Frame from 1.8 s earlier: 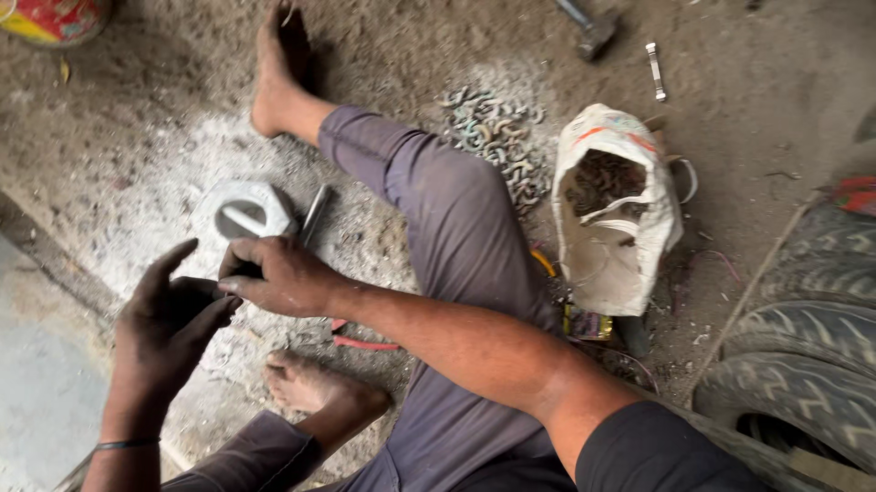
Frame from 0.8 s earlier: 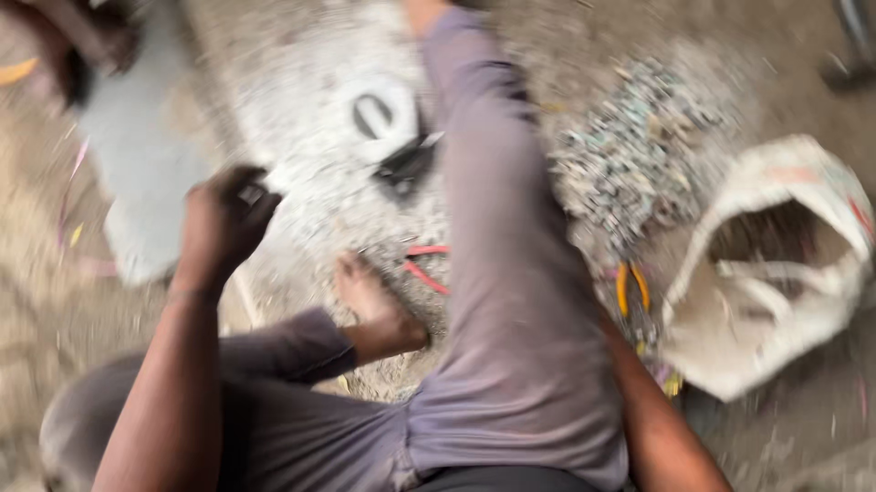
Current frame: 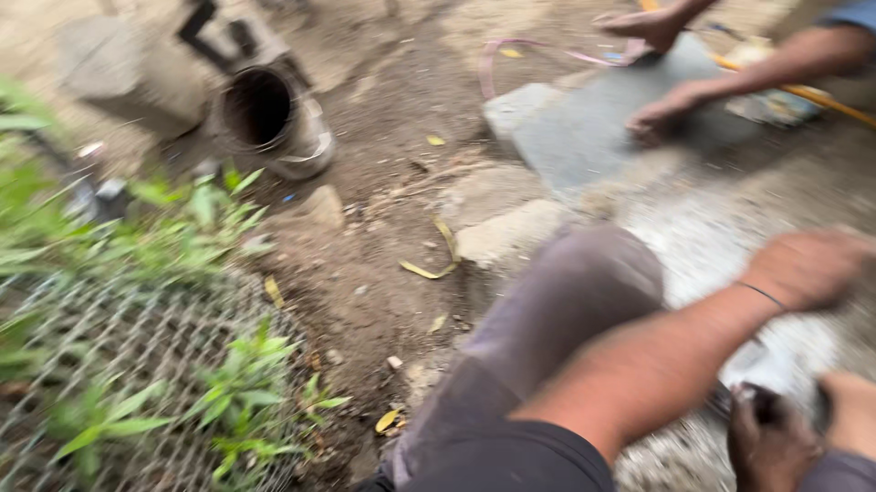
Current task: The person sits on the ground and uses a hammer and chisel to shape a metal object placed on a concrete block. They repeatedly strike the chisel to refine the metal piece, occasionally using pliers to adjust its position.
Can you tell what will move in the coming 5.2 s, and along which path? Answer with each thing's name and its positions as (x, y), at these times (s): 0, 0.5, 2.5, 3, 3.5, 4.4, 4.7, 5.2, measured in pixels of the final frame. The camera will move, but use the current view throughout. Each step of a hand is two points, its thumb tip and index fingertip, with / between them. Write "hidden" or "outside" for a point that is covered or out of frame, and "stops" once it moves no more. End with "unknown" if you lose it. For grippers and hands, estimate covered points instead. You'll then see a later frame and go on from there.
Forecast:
small silver steel hammer: (795, 345) (795, 345) (795, 345) (795, 345) (767, 347) (657, 432) stops
right hand: (787, 372)/(796, 371) (721, 318)/(727, 317) outside (807, 393)/(848, 377) (810, 401)/(812, 406) (836, 445)/(856, 453) (841, 456)/(862, 458) (836, 455)/(847, 456)

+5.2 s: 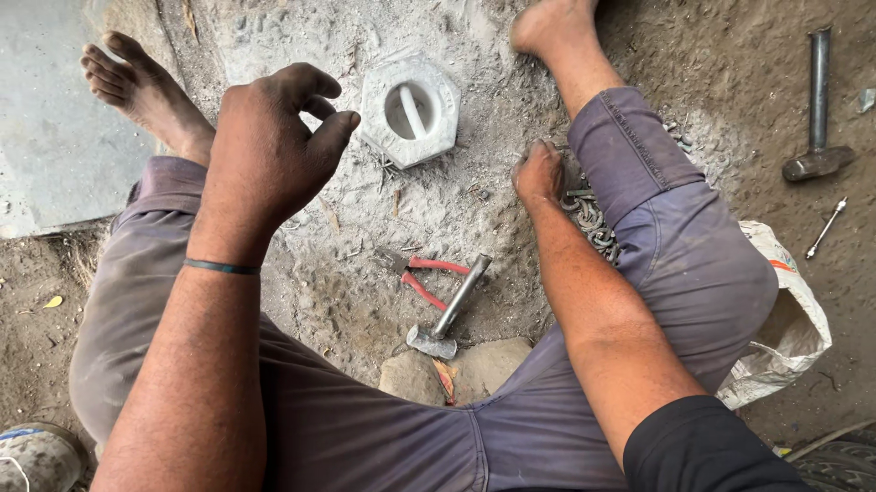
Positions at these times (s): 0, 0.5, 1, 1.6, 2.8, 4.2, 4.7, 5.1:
hexagonal grey metal weight: (409, 111) (409, 111) (409, 111) (413, 111) (310, 150) (308, 145) (302, 135) (364, 82)
left hand: (352, 115)/(334, 89) (343, 122)/(325, 95) (338, 119)/(312, 102) (274, 60)/(260, 64) (275, 80)/(257, 85) (295, 90)/(275, 94) (301, 105)/(283, 103) (398, 124)/(343, 110)
right hand: (522, 168)/(526, 161) (425, 193)/(429, 187) (403, 188)/(406, 182) (342, 110)/(359, 82) (322, 242)/(336, 193) (359, 164)/(390, 129) (391, 125)/(409, 110) (412, 100)/(436, 103)

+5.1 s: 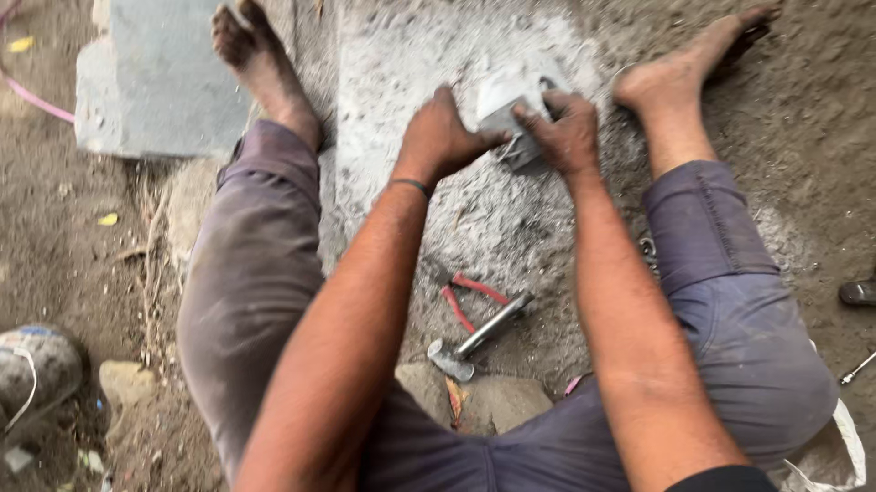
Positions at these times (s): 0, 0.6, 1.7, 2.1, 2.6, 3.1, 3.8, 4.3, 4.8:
hexagonal grey metal weight: (523, 107) (513, 108) (522, 102) (521, 104) (517, 104) (517, 105) (507, 112) (499, 125) (502, 122)
bunch of nails and metal scraps: (508, 152) (491, 172) (492, 162) (490, 162) (489, 166) (489, 167) (468, 169) (454, 193) (451, 172)
left hand: (503, 135)/(450, 106) (504, 162)/(492, 157) (523, 149)/(493, 147) (501, 132)/(491, 149) (512, 134)/(496, 148) (481, 145)/(489, 148) (490, 166)/(472, 178) (465, 194)/(460, 198) (457, 172)/(450, 169)
right hand: (517, 111)/(539, 119) (502, 120)/(526, 115) (527, 100)/(534, 116) (523, 100)/(535, 116) (523, 101)/(536, 120) (522, 99)/(538, 120) (490, 118)/(518, 134) (455, 147)/(491, 155) (453, 147)/(490, 152)

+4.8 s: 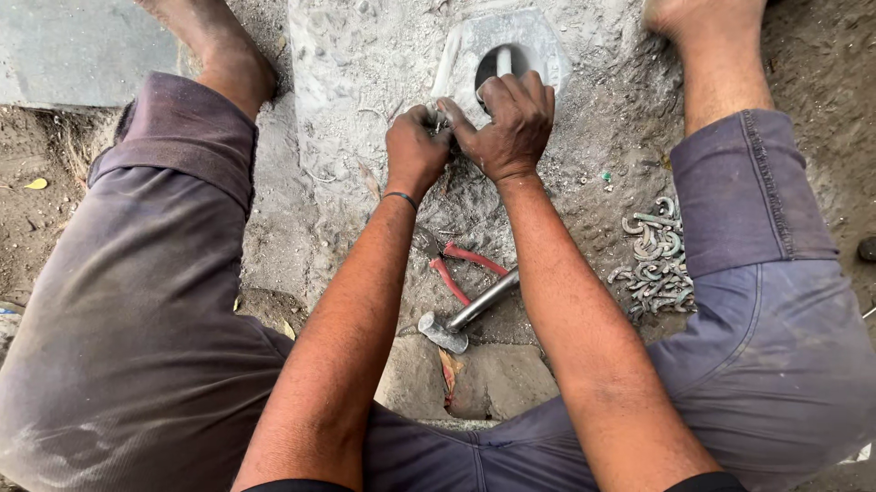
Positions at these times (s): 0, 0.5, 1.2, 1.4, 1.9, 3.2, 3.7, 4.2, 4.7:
red-handled pliers: (448, 261) (448, 261) (448, 261) (452, 284) stops
bunch of nails and metal scraps: (441, 123) (415, 148) (406, 152) (400, 146) (397, 139) (400, 127) (400, 122) (393, 129) (429, 190)
left hand: (447, 128)/(438, 123) (429, 138)/(427, 134) (408, 129)/(405, 126) (401, 124)/(398, 120) (399, 101)/(400, 114) (403, 93)/(399, 104) (404, 88)/(402, 98) (403, 99)/(402, 111) (426, 196)/(427, 194)
right hand: (439, 101)/(486, 107) (439, 105)/(486, 96) (466, 253)/(468, 253) (467, 278)/(473, 275) (441, 268)/(444, 256) (537, 123)/(548, 117) (558, 73)/(563, 73) (569, 99)/(574, 100) (461, 138)/(465, 147)

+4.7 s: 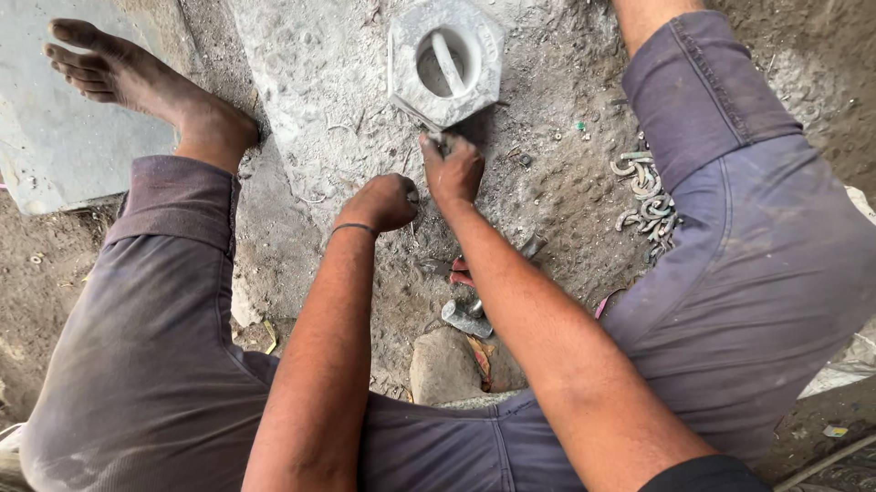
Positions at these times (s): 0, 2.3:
hexagonal grey metal weight: (445, 63) (468, 52)
bunch of nails and metal scraps: (411, 197) (436, 75)
left hand: (409, 202)/(412, 201) (442, 85)/(423, 85)
right hand: (425, 143)/(433, 149) (473, 16)/(495, 9)

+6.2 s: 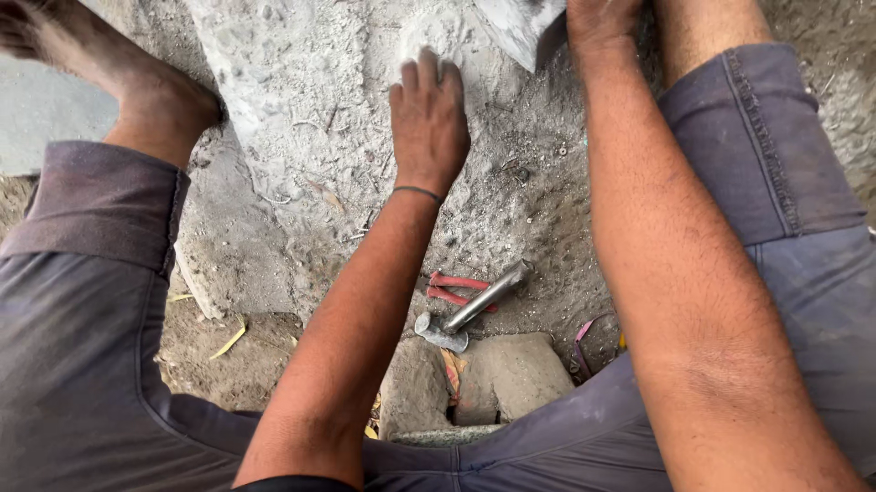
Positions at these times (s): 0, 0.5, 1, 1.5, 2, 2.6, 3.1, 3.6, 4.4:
hexagonal grey metal weight: hidden hidden (512, 2) outside outside outside outside outside outside
left hand: (436, 99)/(444, 75) (506, 55)/(492, 41) (510, 103)/(508, 113) (476, 23)/(461, 15) (468, 29)/(473, 34) (448, 92)/(449, 84) (470, 27)/(464, 17) (453, 14)/(450, 18) (459, 20)/outside

